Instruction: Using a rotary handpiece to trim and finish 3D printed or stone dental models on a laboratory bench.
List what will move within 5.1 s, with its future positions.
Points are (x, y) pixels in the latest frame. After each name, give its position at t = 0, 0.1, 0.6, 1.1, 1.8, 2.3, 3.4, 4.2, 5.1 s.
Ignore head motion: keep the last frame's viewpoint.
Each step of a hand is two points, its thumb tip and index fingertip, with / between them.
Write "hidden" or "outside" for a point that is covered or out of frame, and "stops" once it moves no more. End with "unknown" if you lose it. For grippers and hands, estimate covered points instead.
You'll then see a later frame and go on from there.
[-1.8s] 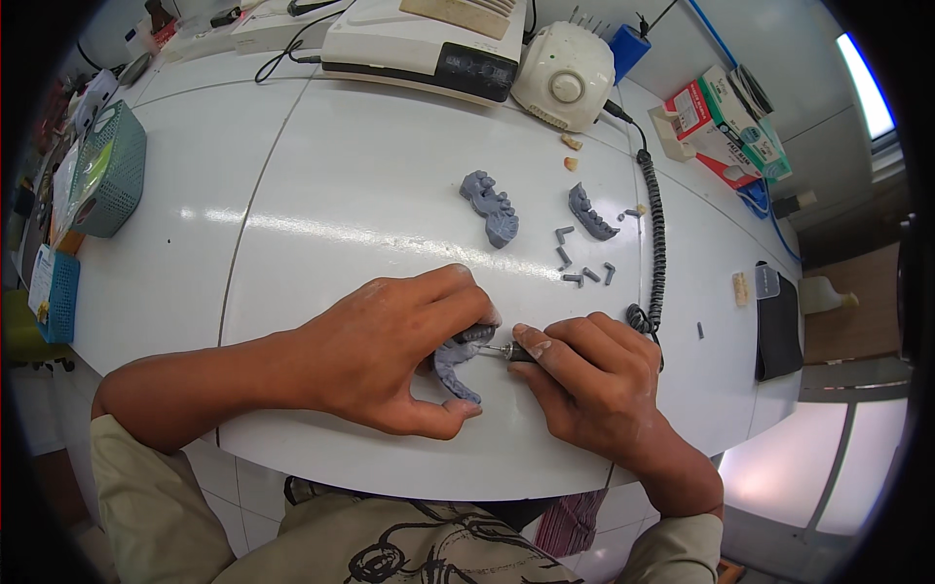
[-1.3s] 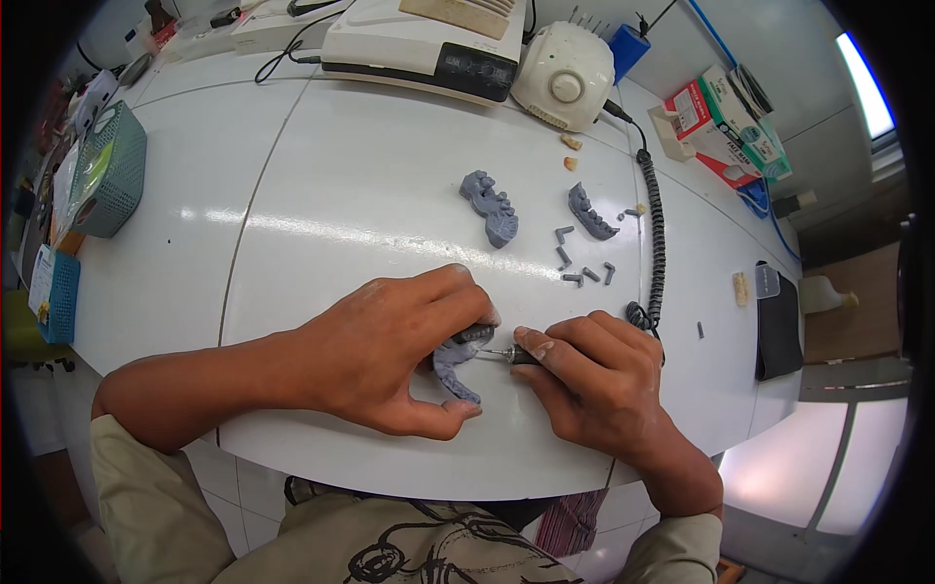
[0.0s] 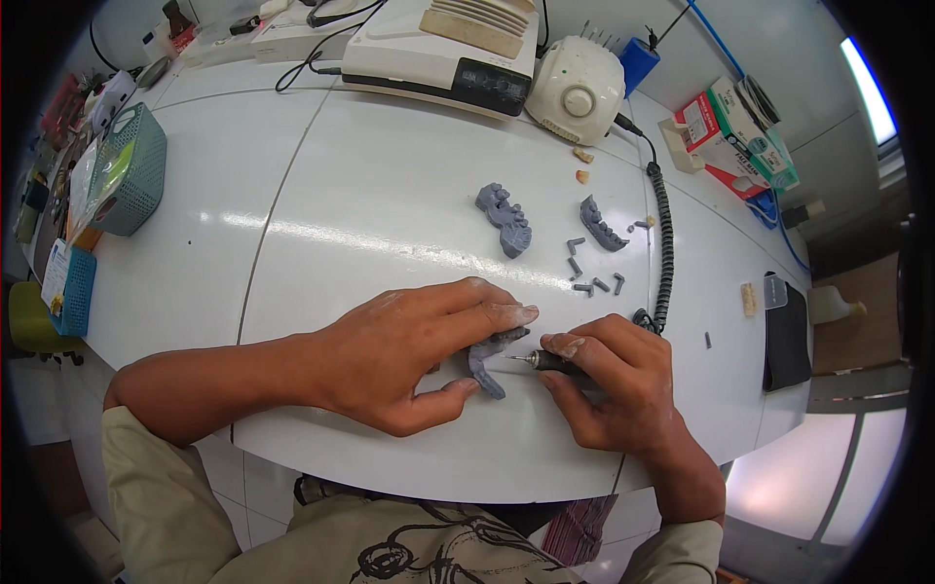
grey dental arch model: (485, 355) (491, 355) (489, 352) (486, 331) (482, 339) (482, 335) (475, 357) (474, 359) (494, 325)
black rotary handpiece: (561, 364) (561, 364) (561, 363) (567, 356) (557, 353) (560, 358) (544, 365) (543, 365) (578, 347)
left hand: (470, 394)/(533, 310) (471, 410)/(528, 310) (482, 401)/(523, 315) (473, 386)/(508, 303) (480, 393)/(491, 314) (476, 391)/(496, 305) (498, 406)/(478, 318) (498, 408)/(474, 322) (483, 382)/(515, 298)
right hand: (550, 372)/(551, 346) (548, 372)/(550, 347) (548, 373)/(552, 348) (551, 366)/(558, 341) (545, 363)/(551, 331) (546, 368)/(553, 337) (538, 375)/(537, 342) (539, 374)/(537, 344) (565, 360)/(568, 333)

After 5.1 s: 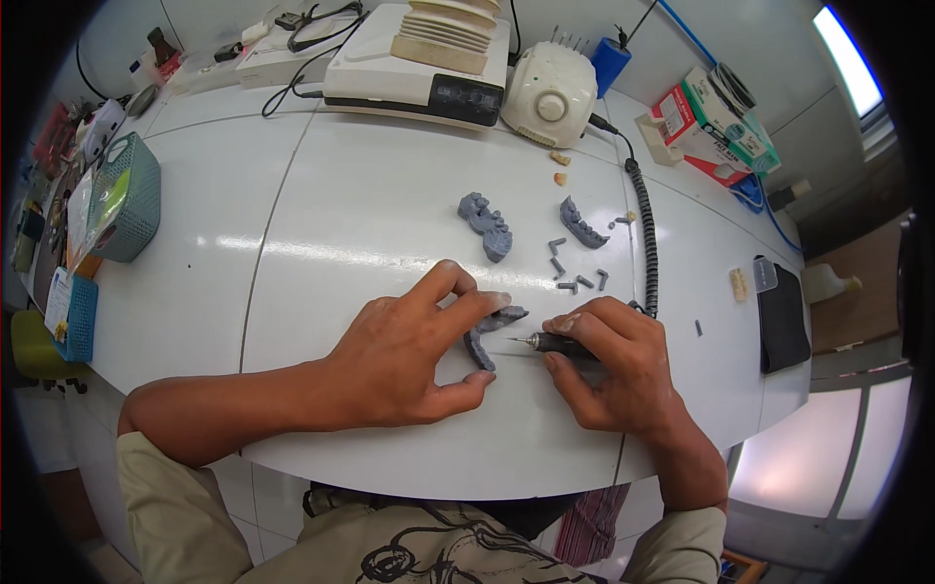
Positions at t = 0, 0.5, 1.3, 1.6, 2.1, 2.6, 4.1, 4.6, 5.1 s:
grey dental arch model: (484, 328) (479, 323) (468, 327) (471, 327) (472, 338) (470, 348) (473, 342) stops
black rotary handpiece: (567, 345) (571, 344) (565, 349) (566, 349) (546, 349) (549, 355) (530, 359) stops
left hand: (477, 385)/(502, 302) (459, 375)/(488, 296) (460, 386)/(461, 313) (462, 386)/(483, 300) (474, 396)/(503, 306) (483, 400)/(487, 307) (471, 376)/(471, 328) (463, 382)/(466, 337) (471, 378)/(468, 334)
right hand: (555, 358)/(555, 331) (558, 357)/(560, 332) (552, 360)/(553, 334) (552, 362)/(553, 334) (535, 360)/(539, 329) (539, 365)/(541, 333) (525, 371)/(528, 342) stops

